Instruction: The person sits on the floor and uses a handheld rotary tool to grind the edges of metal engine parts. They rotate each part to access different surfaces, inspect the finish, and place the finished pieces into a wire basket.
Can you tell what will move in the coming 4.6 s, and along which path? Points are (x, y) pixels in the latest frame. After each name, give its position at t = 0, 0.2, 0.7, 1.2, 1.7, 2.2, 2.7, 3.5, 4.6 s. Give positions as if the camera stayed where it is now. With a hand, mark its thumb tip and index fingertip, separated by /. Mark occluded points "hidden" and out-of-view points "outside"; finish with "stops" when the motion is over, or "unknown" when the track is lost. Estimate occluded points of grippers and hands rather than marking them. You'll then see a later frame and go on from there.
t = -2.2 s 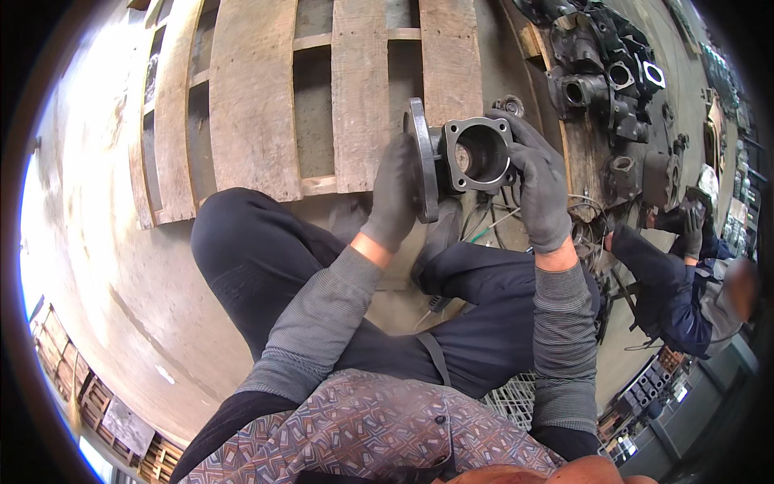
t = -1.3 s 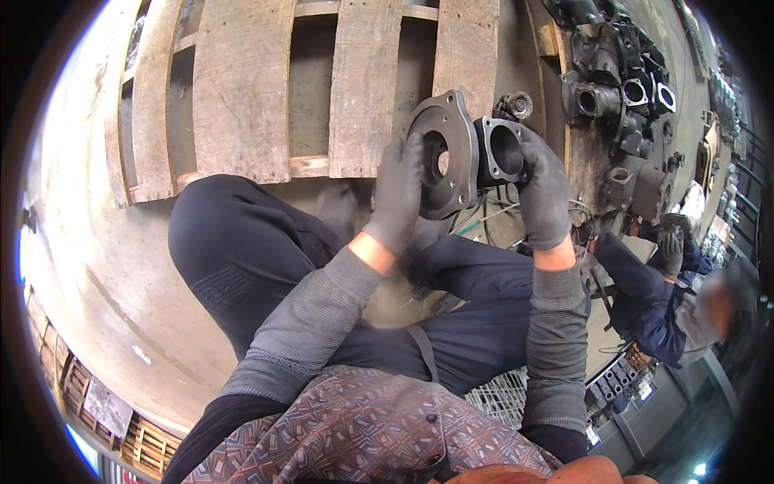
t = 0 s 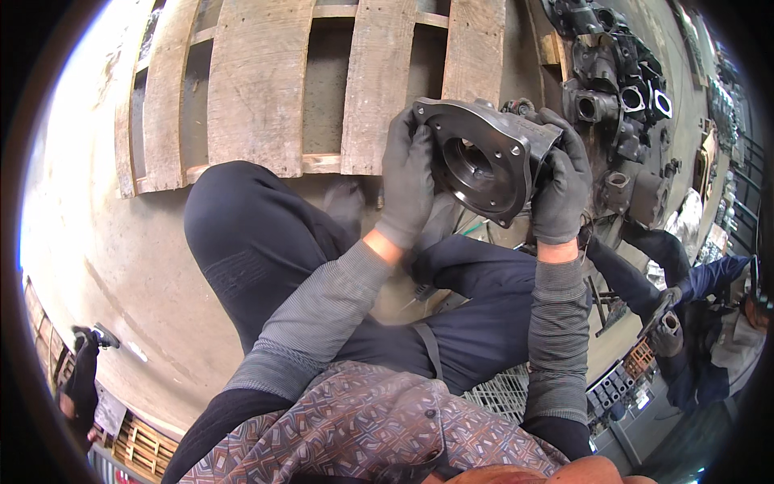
dark cast metal flanged housing: (486, 155) (489, 154) (495, 141) (471, 228) (443, 351) (447, 431) (438, 389) (439, 341) (422, 295)
left hand: (426, 131)/(430, 107) (435, 133)/(435, 115) (484, 143)/(446, 97) (480, 284)/(498, 215) (424, 352)/(470, 321) (437, 395)/(441, 358) (410, 353)/(423, 325) (409, 320)/(421, 284) (375, 270)/(397, 250)
right hand: (556, 149)/(546, 114) (547, 147)/(536, 117) (561, 153)/(557, 118) (590, 305)/(600, 263) (519, 392)/(517, 351) (485, 385)/(491, 349) (456, 366)/(450, 340) (470, 323)/(458, 297) (473, 314)/(474, 277)

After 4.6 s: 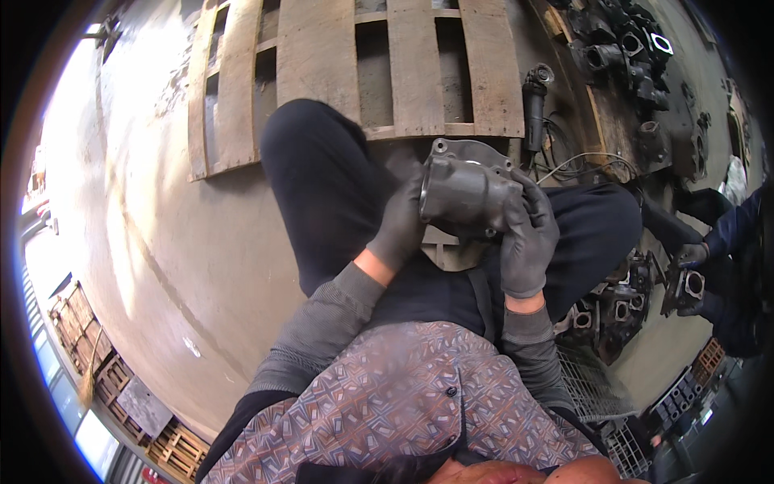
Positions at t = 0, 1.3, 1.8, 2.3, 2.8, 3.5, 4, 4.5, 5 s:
dark cast metal flanged housing: (469, 191) (517, 114) stops
gray corded die grinder with green-taped cable: hidden (514, 232) (514, 232) (510, 225) (600, 249) (638, 244) (636, 233) (650, 235) (670, 216)
left hand: (425, 180)/(445, 171) (463, 107)/(455, 91) (428, 74)/(432, 59) (416, 80)/(420, 59) (612, 235)/(620, 214) (619, 232)/(607, 203) (615, 193)/(606, 194) (623, 212)/(614, 201) (636, 225)/(608, 182)
right hand: (517, 191)/(514, 171) (620, 242)/(623, 233) (512, 269)/(518, 275) (482, 228)/(492, 234) (551, 248)/(559, 240) (565, 253)/(585, 241) (590, 272)/(602, 265) (609, 255)/(583, 218) (631, 250)/(611, 221)

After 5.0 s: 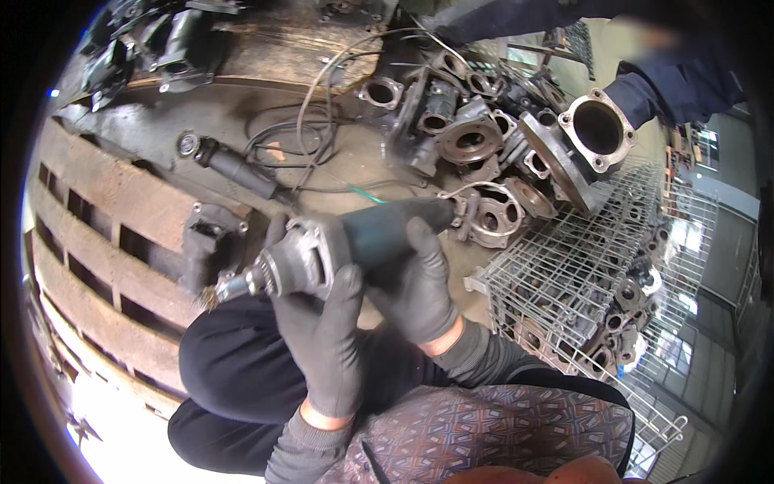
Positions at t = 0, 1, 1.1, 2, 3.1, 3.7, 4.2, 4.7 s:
gray corded die grinder with green-taped cable: (345, 244) (388, 335) (376, 321) (404, 407) (356, 359) (294, 398) (156, 309) (163, 193)
left hand: (353, 270)/(285, 227) (287, 266)/(309, 241) (289, 271)/(297, 243) (297, 259)/(337, 219) (262, 263)/(276, 243) (220, 269)/(240, 241) (159, 379)/(166, 331) (184, 310)/(190, 302)
right hand: (426, 221)/(368, 212) (375, 322)/(378, 247) (376, 308)/(366, 249) (421, 346)/(434, 243) (378, 334)/(367, 273) (343, 317)/(353, 244) (297, 196)/(257, 178) (214, 135)/(213, 93)

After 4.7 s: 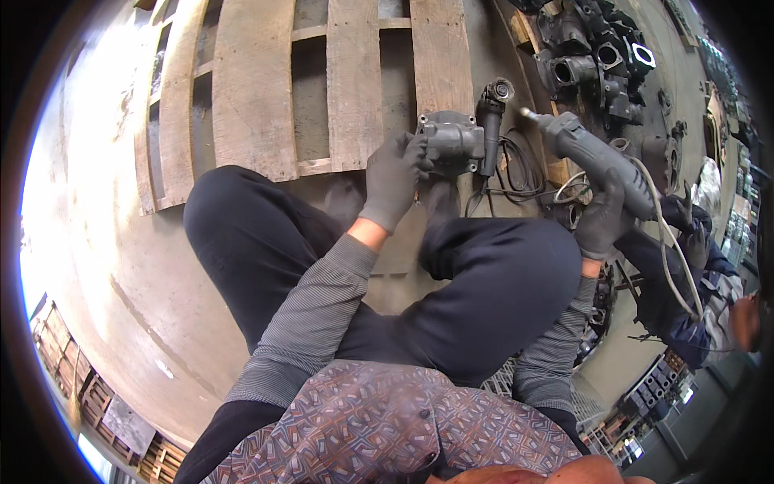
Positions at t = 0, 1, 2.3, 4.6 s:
gray corded die grinder with green-taped cable: (593, 155) (528, 122) (566, 134) (576, 157)
left hand: (419, 138)/(425, 143) (434, 158)/(428, 159) (434, 157)/(428, 157) (436, 171)/(426, 162)
right hand: (608, 176)/(620, 165) (537, 130)/(547, 119) (579, 141)/(591, 129) (579, 172)/(595, 155)

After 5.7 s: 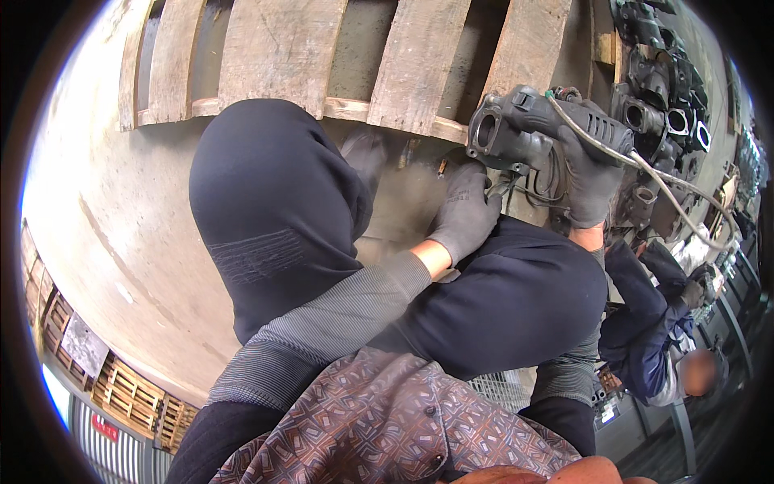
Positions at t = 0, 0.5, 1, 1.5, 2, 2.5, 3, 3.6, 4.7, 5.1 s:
gray corded die grinder with green-taped cable: (564, 121) (557, 120) (639, 172) (537, 228) (525, 216) (523, 210) (517, 213) (522, 213) (647, 323) (666, 356)
left hand: (490, 193)/(486, 176) (491, 189)/(482, 175) (468, 151)/(467, 143) (432, 94)/(436, 81) (435, 96)/(438, 83) (439, 97)/(441, 85) (440, 100)/(442, 89) (440, 100)/(442, 89) (515, 158)/(519, 151) (606, 394)/(614, 374)
right hand: (563, 132)/(587, 105) (554, 129)/(572, 103) (652, 206)/(691, 186) (531, 241)/(574, 228) (517, 224)/(554, 210) (510, 221)/(548, 209) (503, 223)/(544, 212) (509, 224)/(545, 212) (629, 361)/(652, 362) (641, 413)/(664, 375)

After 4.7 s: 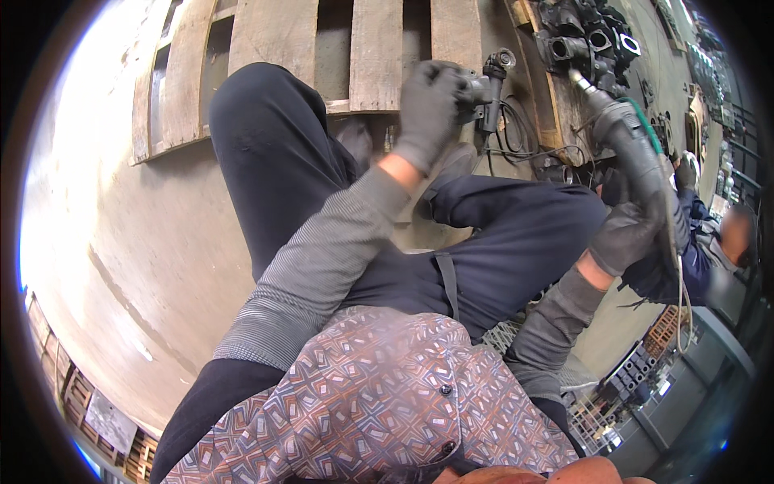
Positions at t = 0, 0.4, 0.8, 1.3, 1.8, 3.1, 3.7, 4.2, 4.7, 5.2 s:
gray corded die grinder with green-taped cable: (631, 151) (673, 180) (647, 184) (509, 146) (495, 136) (499, 138) (618, 192) (682, 246) (645, 239) (639, 238)
left hand: (455, 72)/(459, 71) (636, 219)/(633, 205) (613, 199)/(605, 178) (458, 191)/(449, 196) (455, 191)/(446, 196) (460, 179)/(451, 182) (622, 206)/(617, 205) (666, 258)/(673, 221) (641, 272)/(657, 236) (644, 263)/(644, 228)
right hand: (641, 195)/(662, 183) (690, 248)/(686, 204) (667, 247)/(662, 208) (506, 152)/(530, 141) (491, 141)/(514, 132) (498, 144)/(522, 137) (628, 245)/(628, 207) (606, 297)/(610, 276) (604, 242)/(612, 230) (615, 259)/(612, 232)

